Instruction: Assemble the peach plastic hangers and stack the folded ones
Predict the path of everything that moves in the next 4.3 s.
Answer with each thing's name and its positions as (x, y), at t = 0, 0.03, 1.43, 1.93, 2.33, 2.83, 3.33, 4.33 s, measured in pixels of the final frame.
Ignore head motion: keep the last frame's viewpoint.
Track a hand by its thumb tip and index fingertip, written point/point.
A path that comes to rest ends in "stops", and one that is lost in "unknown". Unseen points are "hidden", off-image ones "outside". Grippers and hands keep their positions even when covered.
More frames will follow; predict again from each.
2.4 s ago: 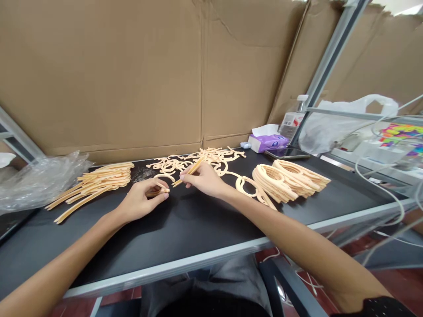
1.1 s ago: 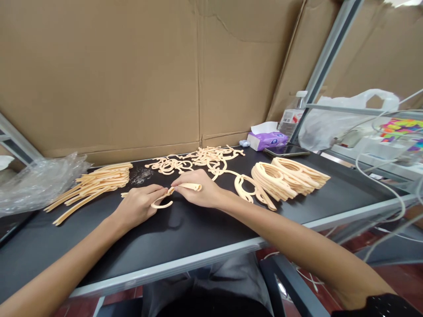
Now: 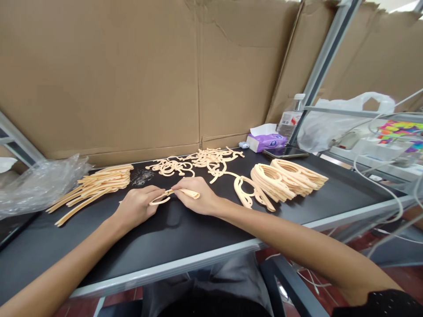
peach plastic folding hanger with hook: (161, 196) (161, 196) (155, 172) (155, 175) stops
peach plastic hanger arm: (186, 192) (186, 192) (177, 185) (176, 188) (177, 189) (178, 189) (178, 190) (176, 184)
notched peach hanger end piece: hidden hidden hidden hidden hidden hidden (203, 158) (195, 171)
left hand: (157, 198)/(168, 196) (157, 198)/(168, 195) (156, 178)/(155, 174) (155, 180)/(155, 176) (153, 180)/(156, 177) (155, 181)/(157, 178) (158, 182)/(157, 180) (158, 182)/(155, 184)
right hand: (176, 192)/(169, 194) (176, 192)/(169, 195) (199, 159)/(192, 160) (197, 179)/(190, 179) (218, 166)/(215, 168) (218, 174)/(212, 176) (202, 158)/(200, 161) (195, 173)/(195, 177)

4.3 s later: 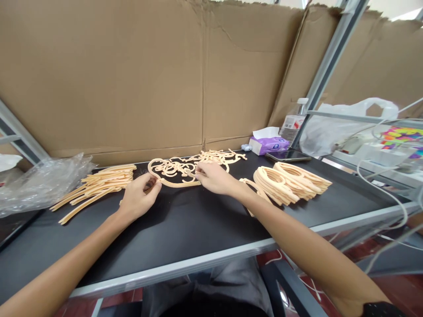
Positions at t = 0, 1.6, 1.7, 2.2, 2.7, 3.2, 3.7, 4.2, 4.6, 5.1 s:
peach plastic folding hanger with hook: (159, 177) (151, 185) (151, 182) (154, 177) (144, 196) (145, 197) (140, 194) (141, 194) (144, 193) (145, 193)
peach plastic hanger arm: (180, 185) (168, 188) (169, 187) (171, 186) (166, 191) stops
notched peach hanger end piece: (199, 172) (188, 185) (188, 186) (187, 185) (190, 185) (200, 173) (198, 174) (190, 183) (190, 187) (191, 187)
right hand: (199, 174)/(198, 178) (192, 184)/(192, 189) (192, 184)/(192, 190) (191, 183)/(190, 189) (193, 185)/(192, 190) (197, 175)/(201, 178) (198, 175)/(199, 182) (191, 183)/(196, 188) (190, 184)/(196, 191) (191, 185)/(197, 192)

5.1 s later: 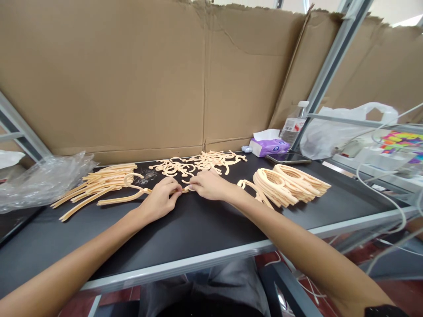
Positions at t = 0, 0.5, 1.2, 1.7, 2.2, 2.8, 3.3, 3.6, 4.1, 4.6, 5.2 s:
notched peach hanger end piece: (190, 188) (190, 188) (190, 189) (189, 187) (189, 187) (192, 183) (196, 178) (195, 177) (195, 177) (200, 184) (202, 195)
notched peach hanger end piece: hidden hidden hidden hidden hidden hidden (213, 184) (212, 184) (209, 172) (201, 158) (186, 177)
left hand: (180, 191)/(182, 195) (180, 190)/(182, 195) (179, 191)/(181, 194) (179, 190)/(179, 193) (178, 188)/(179, 193) (177, 187)/(178, 191) (177, 184)/(177, 187) (176, 184)/(176, 187) (177, 185)/(177, 188) (180, 190)/(180, 192) (180, 184)/(181, 186)
right hand: (191, 185)/(196, 193) (191, 185)/(194, 191) (189, 187)/(192, 189) (190, 186)/(190, 188) (191, 185)/(191, 188) (196, 165)/(199, 171) (216, 168)/(212, 171) (218, 183)/(212, 180) (214, 172)/(213, 176) (202, 154)/(203, 158) (183, 183)/(188, 179)

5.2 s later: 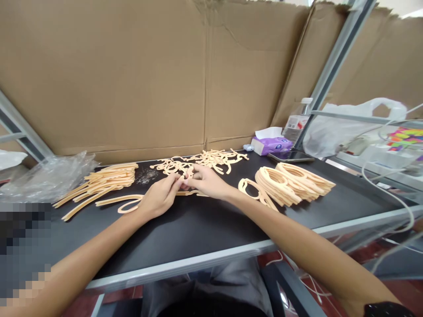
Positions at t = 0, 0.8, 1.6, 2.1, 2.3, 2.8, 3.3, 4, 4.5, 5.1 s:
peach plastic folding hanger with hook: (144, 199) (146, 192) (168, 147) (172, 157) (174, 151) (181, 155) (186, 159) (197, 166) (206, 169) (212, 173)
peach plastic hanger arm: (169, 195) (173, 189) (187, 155) (190, 158) (190, 155) (194, 163) (204, 168) (218, 176) (225, 174) (228, 172)
notched peach hanger end piece: (204, 195) hidden (213, 154) (216, 153) (230, 145) hidden hidden (244, 172) (251, 170) (252, 165)
notched peach hanger end piece: (187, 176) (181, 178) (151, 161) (156, 173) (158, 176) (165, 182) (168, 184) (172, 189) (160, 177) (164, 178)
left hand: (181, 183)/(182, 185) (177, 182)/(178, 185) (160, 169)/(150, 160) (157, 174)/(154, 175) (160, 176)/(158, 177) (163, 182)/(163, 181) (166, 183)/(165, 183) (171, 188)/(173, 188) (170, 185)/(162, 175) (164, 176)/(161, 182)
right hand: (184, 182)/(189, 178) (193, 184)/(193, 188) (213, 154)/(211, 160) (211, 157)/(208, 153) (206, 160)/(202, 150) (192, 177)/(181, 161) (190, 177)/(178, 176) (186, 183)/(181, 185) (191, 179)/(186, 181) (194, 183)/(188, 183)

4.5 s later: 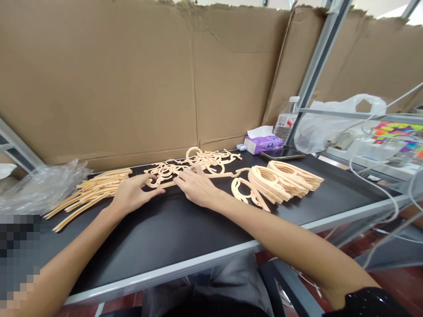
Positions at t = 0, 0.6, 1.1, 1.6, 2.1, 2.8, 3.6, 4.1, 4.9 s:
peach plastic folding hanger with hook: (198, 171) (205, 175) stops
notched peach hanger end piece: (153, 182) (157, 182) (156, 187) (157, 188) (157, 194) stops
left hand: (163, 189)/(156, 179) (157, 181)/(155, 187) (163, 187)/(162, 188) (164, 189)/(162, 191) (165, 192)/(165, 194) (164, 195)/(166, 196) stops
right hand: (184, 182)/(179, 185) (187, 186)/(181, 186) (185, 186)/(182, 187) (181, 185)/(183, 187) (180, 188)/(182, 189) stops

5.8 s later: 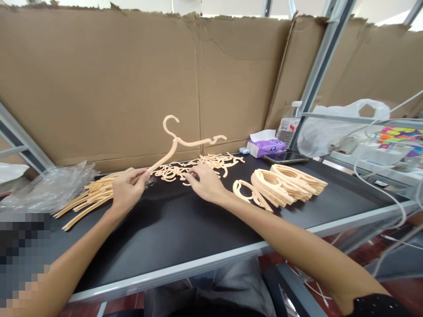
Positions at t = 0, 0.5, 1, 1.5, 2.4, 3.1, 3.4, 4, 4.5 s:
peach plastic folding hanger with hook: (176, 140) (185, 146) (187, 152) (198, 143) (182, 159) (177, 165) (171, 190) (168, 211) (171, 214)
peach plastic hanger arm: (194, 144) (201, 154) (199, 160) (210, 155) (195, 166) (192, 168) (185, 191) (176, 216) (175, 225)
notched peach hanger end piece: (217, 138) (229, 152) (219, 165) (233, 158) hidden hidden hidden (189, 190) (195, 210)
notched peach hanger end piece: (137, 178) (143, 179) (143, 180) (143, 159) (152, 181) (144, 171) (146, 174) (168, 187) (170, 194)
left hand: (149, 174)/(152, 174) (152, 176)/(154, 176) (152, 178)/(153, 177) (156, 179)/(155, 179) (165, 180)/(160, 175) (152, 172)/(149, 177) (155, 175)/(153, 177) (171, 190)/(169, 189) (169, 192)/(168, 195)
right hand: (186, 174)/(186, 177) (221, 146)/(216, 152) (206, 154)/(207, 157) (216, 149)/(218, 152) (202, 157)/(205, 159) (204, 162)/(205, 159) (193, 177)/(193, 174) (183, 200)/(184, 196) (187, 214)/(186, 207)

